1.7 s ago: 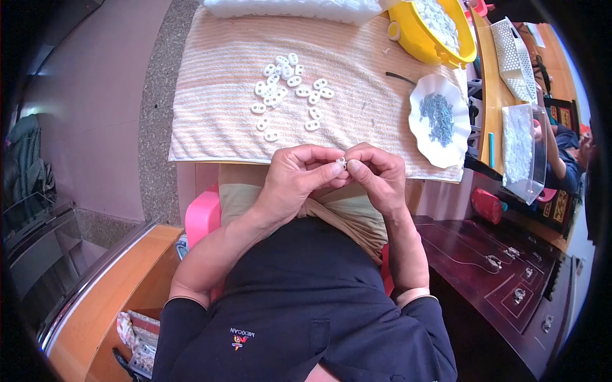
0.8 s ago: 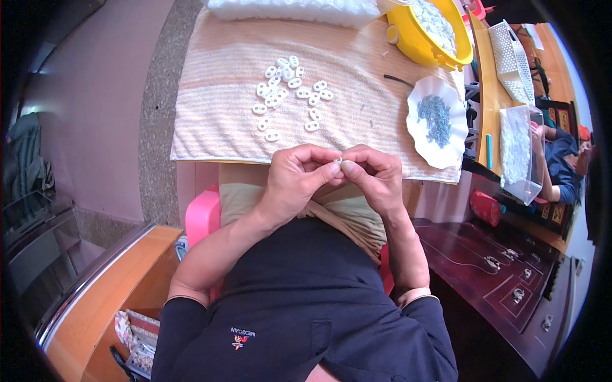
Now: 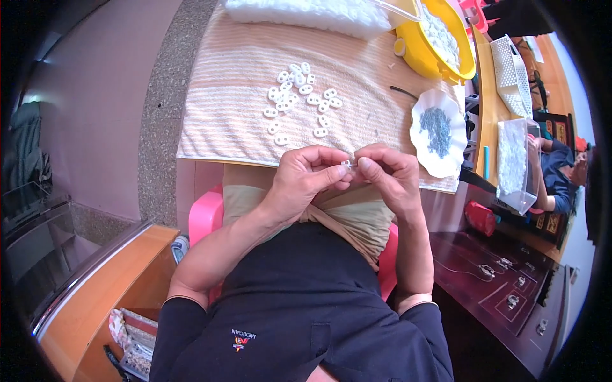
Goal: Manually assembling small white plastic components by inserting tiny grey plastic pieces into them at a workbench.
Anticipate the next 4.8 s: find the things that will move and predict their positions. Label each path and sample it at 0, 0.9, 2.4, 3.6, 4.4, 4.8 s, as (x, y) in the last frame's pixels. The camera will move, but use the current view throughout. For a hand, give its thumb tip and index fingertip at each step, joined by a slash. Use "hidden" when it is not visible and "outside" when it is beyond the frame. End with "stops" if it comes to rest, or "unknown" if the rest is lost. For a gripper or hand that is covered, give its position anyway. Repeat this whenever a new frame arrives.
small white plastic insert: (346, 165) (339, 156) stops
white oval two-hole plastic shell: (336, 102) hidden hidden (351, 151) stops
tiny grey pin: (353, 165) (346, 155) stops
left hand: (342, 167)/(346, 159) (335, 159)/(339, 149) (331, 154)/(332, 146) (331, 156)/(334, 148) unknown
right hand: (361, 160)/(356, 157) (336, 114)/(342, 107) (341, 129)/(336, 118) (352, 160)/(348, 139) (352, 160)/(348, 141) (349, 162)/(345, 144)

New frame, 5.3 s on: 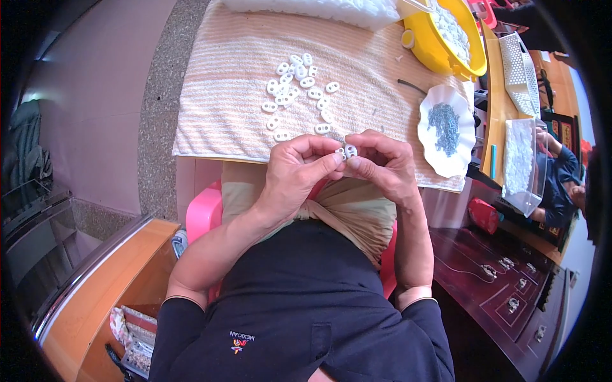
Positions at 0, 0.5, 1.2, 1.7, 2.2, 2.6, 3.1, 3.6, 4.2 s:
small white plastic insert: (341, 153) (341, 153) (345, 157) (346, 161) (348, 168) hidden hidden hidden hidden
white oval two-hole plastic shell: (351, 151) (350, 153) (352, 155) (352, 160) (352, 168) (349, 163) (347, 173) (348, 169) hidden
left hand: (337, 156)/(340, 147) (338, 155)/(340, 148) (338, 158)/(340, 151) (339, 163)/(334, 157) (341, 171)/(338, 168) (341, 167)/(337, 162) (340, 171)/(337, 168) (341, 169)/(337, 166) (338, 158)/(338, 159)
right hand: (352, 161)/(347, 141) (350, 163)/(345, 144) (355, 164)/(348, 145) (354, 169)/(348, 149) (351, 182)/(346, 156) (348, 176)/(346, 153) (347, 183)/(343, 162) (346, 180)/(343, 158) (426, 109)/(427, 102)

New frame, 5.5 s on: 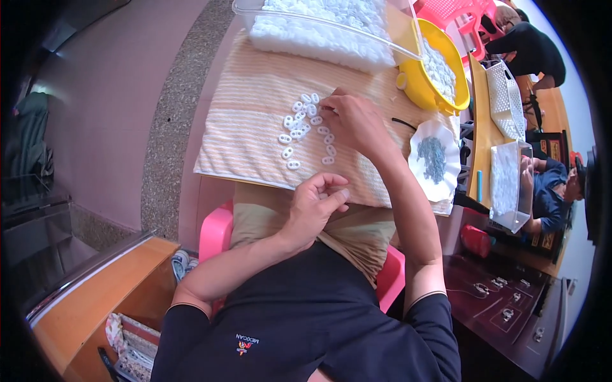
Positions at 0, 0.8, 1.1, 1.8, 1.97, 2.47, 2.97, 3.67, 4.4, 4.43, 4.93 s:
small white plastic insert: (320, 105) (345, 165) (354, 191) (350, 188) (350, 189) (350, 190) (348, 187) stops
right hand: (330, 113)/(327, 107) (349, 186)/(346, 181) (365, 184)/(364, 178) (374, 148)/(376, 145) (376, 147)/(376, 144) (377, 144)/(377, 141) (380, 147)/(377, 140) (358, 182)/(353, 179) (355, 181)/(349, 178) stops

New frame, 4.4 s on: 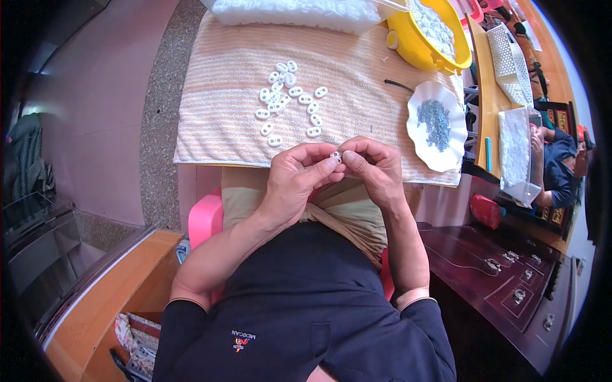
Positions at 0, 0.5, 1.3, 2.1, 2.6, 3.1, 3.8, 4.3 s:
small white plastic insert: (336, 157) (336, 156) (334, 159) (333, 155) (324, 148) (320, 142) (319, 138) (327, 148)
white oval two-hole plastic shell: (316, 119) (316, 119) (316, 119) (316, 119) (316, 119) (321, 130) (330, 145) (342, 142)
tiny grey pin: (342, 155) (341, 156) hidden (338, 154) (331, 144) (325, 138) (321, 133) (334, 145)
left hand: (331, 158)/(335, 149) (331, 158)/(335, 149) (331, 162)/(334, 153) (330, 158)/(334, 149) (320, 151)/(320, 140) (314, 146)/(314, 135) (312, 146)/(314, 134) (321, 152)/(323, 140)
right hand: (347, 153)/(340, 150) (347, 155)/(340, 153) (341, 159)/(337, 158) (345, 154)/(337, 150) (327, 126)/(331, 118) (319, 124)/(325, 118) (333, 152)/(324, 136) (345, 150)/(338, 131)

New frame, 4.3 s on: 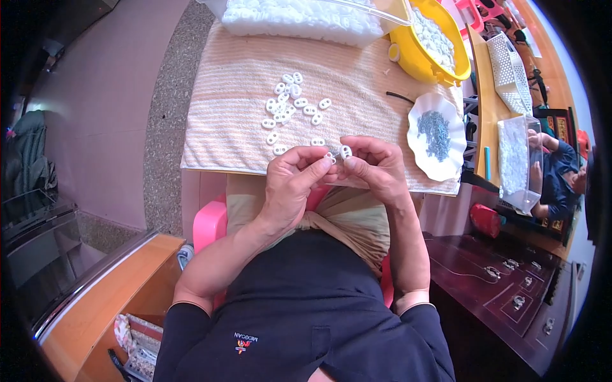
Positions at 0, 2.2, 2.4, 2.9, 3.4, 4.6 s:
small white plastic insert: (330, 158) (337, 162) (337, 162) (340, 163) (340, 166) hidden
white oval two-hole plastic shell: (345, 152) (344, 161) (344, 161) (345, 164) (345, 166) (341, 172)
left hand: (324, 162)/(326, 150) (333, 164)/(336, 158) (334, 165)/(336, 159) (334, 167)/(337, 161) (333, 168)/(335, 163) (335, 171)/(331, 172)
right hand: (348, 160)/(341, 142) (347, 170)/(340, 152) (347, 171)/(340, 153) (348, 172)/(341, 154) (347, 175)/(340, 157) (340, 183)/(335, 164)

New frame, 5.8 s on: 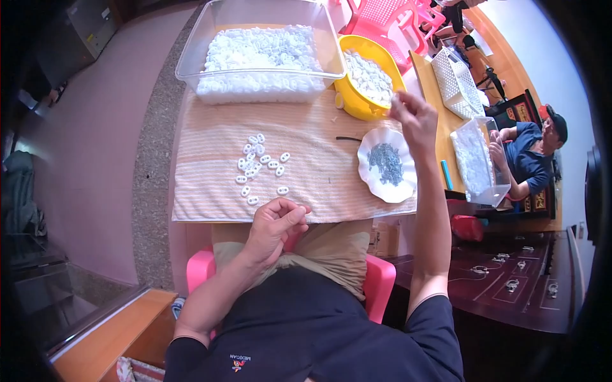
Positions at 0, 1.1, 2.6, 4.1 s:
left hand: (299, 210)/(298, 210) (311, 214)/(309, 214) (314, 216)/(312, 213) (288, 196)/(293, 192)
right hand: (392, 101)/(393, 94) (286, 175)/(285, 168) (272, 176)/(271, 168) (303, 184)/(303, 184)

